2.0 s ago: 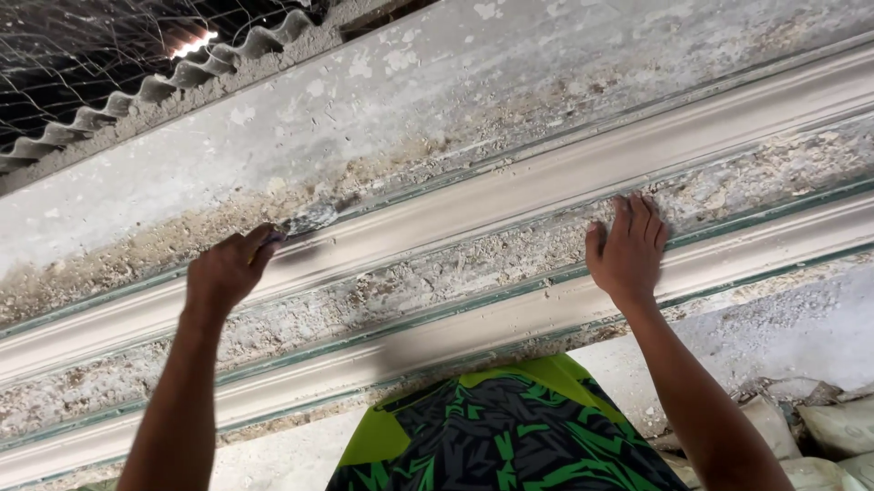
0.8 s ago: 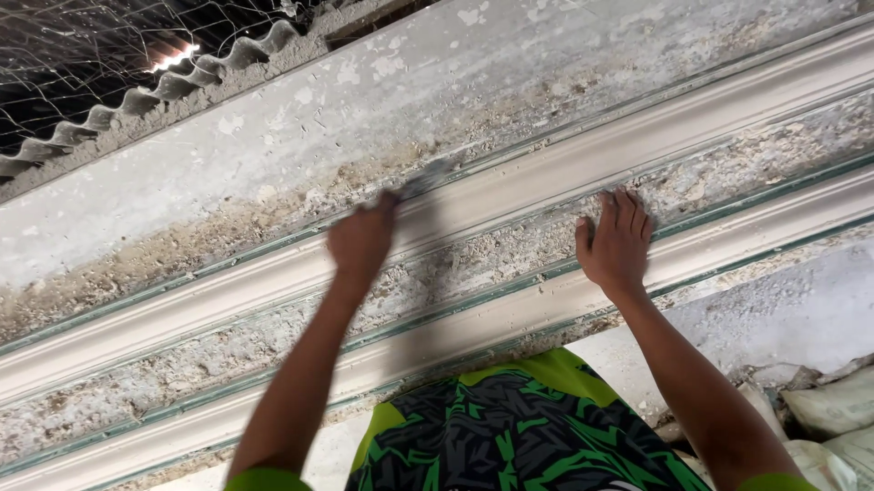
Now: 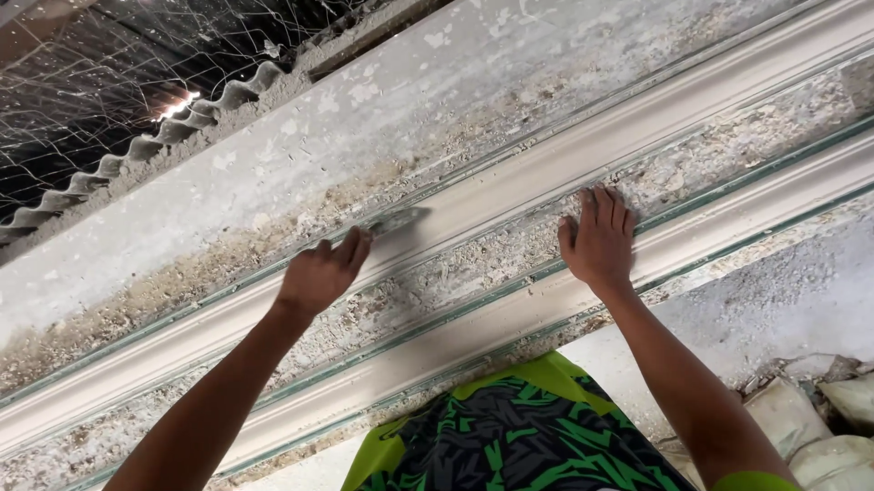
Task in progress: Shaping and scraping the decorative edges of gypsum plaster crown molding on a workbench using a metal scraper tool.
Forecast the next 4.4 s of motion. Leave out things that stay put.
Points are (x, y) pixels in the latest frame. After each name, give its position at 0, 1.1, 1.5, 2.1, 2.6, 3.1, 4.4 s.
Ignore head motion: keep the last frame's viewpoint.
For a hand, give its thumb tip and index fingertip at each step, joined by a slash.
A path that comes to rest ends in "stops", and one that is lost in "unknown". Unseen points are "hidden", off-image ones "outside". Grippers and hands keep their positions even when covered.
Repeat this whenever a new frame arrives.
metal scraper with dark and yellow handle: (374, 229) (577, 139) (433, 185) (551, 130) (407, 212) (632, 127) (579, 168)
left hand: (347, 252)/(366, 229) (552, 165)/(565, 141) (423, 208)/(418, 191) (532, 153)/(532, 148) (366, 242)/(400, 218) (606, 155)/(622, 133) (577, 180)/(566, 161)
right hand: (565, 221)/(586, 191) (572, 221)/(601, 186) (577, 223)/(607, 187) (563, 227)/(588, 189) (556, 227)/(581, 192) (553, 243)/(580, 209) (774, 169)/(807, 139)

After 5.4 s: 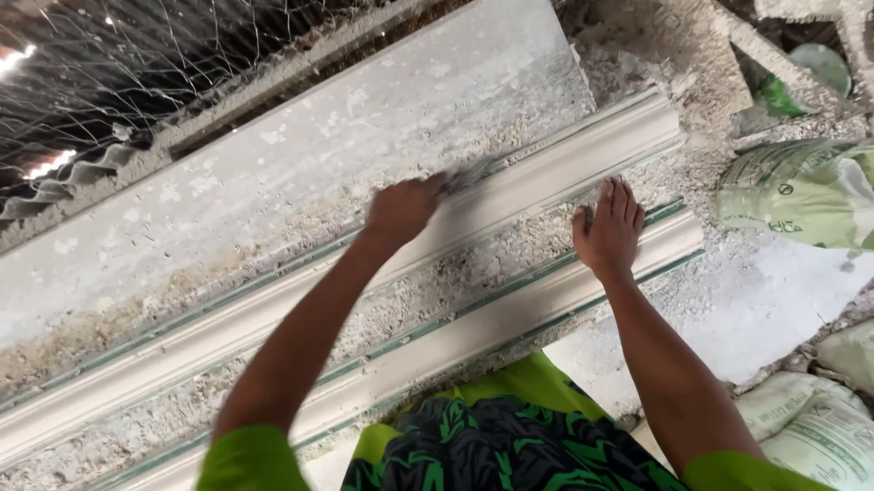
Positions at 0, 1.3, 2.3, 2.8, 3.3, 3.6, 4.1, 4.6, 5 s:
metal scraper with dark and yellow handle: (452, 181) (423, 214) (450, 205) (466, 191) (466, 198) (477, 193) (475, 189) (478, 185) (624, 120)
left hand: (442, 197)/(446, 178) (398, 238)/(421, 213) (425, 225)/(453, 204) (435, 219)/(459, 194) (428, 221)/(457, 198) (446, 218)/(471, 194) (449, 209)/(474, 183) (450, 209)/(473, 185) (607, 134)/(617, 113)

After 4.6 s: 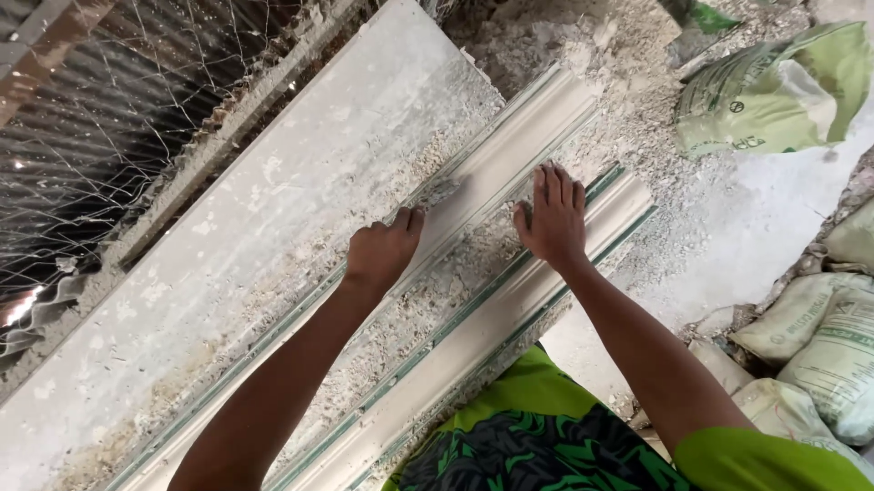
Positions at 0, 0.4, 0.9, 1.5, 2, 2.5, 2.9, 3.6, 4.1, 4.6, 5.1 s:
metal scraper with dark and yellow handle: (421, 205) (544, 101) (425, 175) (403, 205) (517, 115) (451, 164) (502, 131) (461, 177) (541, 102) (420, 128) (456, 109)
left hand: (402, 234)/(416, 206) (532, 119)/(536, 97) (422, 186)/(411, 171) (397, 223)/(389, 203) (517, 133)/(509, 105) (448, 175)/(437, 159) (492, 158)/(499, 126) (440, 202)/(458, 174) (528, 121)/(537, 98) (419, 134)/(400, 116) (450, 125)/(458, 103)
right hand: (519, 205)/(542, 167) (523, 205)/(544, 169) (528, 200)/(553, 161) (552, 195)/(559, 157) (551, 200)/(556, 160) (554, 200)/(560, 161) (552, 204)/(557, 163) (557, 203)/(562, 163) (556, 208)/(562, 166) (558, 205)/(567, 165) (554, 209)/(560, 171)

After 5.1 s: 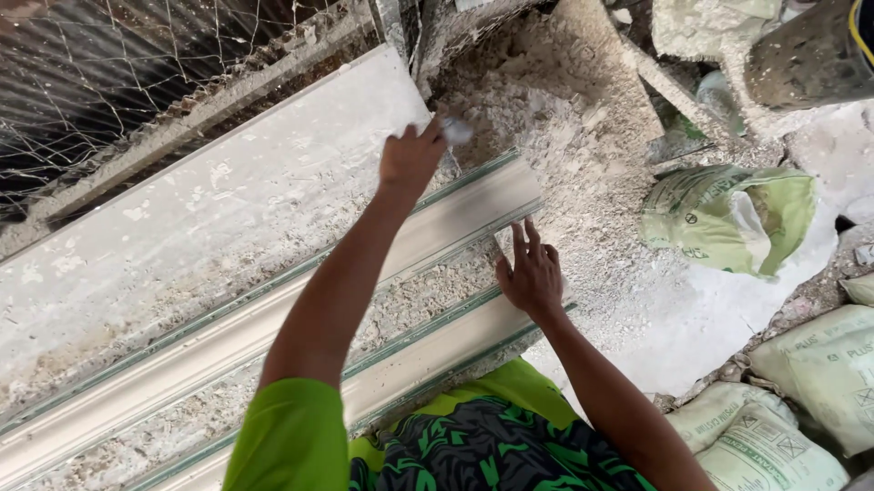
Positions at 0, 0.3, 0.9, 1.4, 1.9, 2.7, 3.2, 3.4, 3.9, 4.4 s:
metal scraper with dark and yellow handle: (440, 134) (410, 153) (416, 114) (345, 369) outside outside outside outside outside outside
left hand: (429, 147)/(443, 128) (377, 170)/(410, 150) (383, 134)/(390, 126) (355, 371)/(325, 352) outside outside outside outside outside outside
right hand: (503, 255)/(518, 222) (504, 258)/(519, 222) (495, 262)/(510, 226) (474, 248)/(485, 213) (411, 302)/(401, 286) outside outside outside outside outside

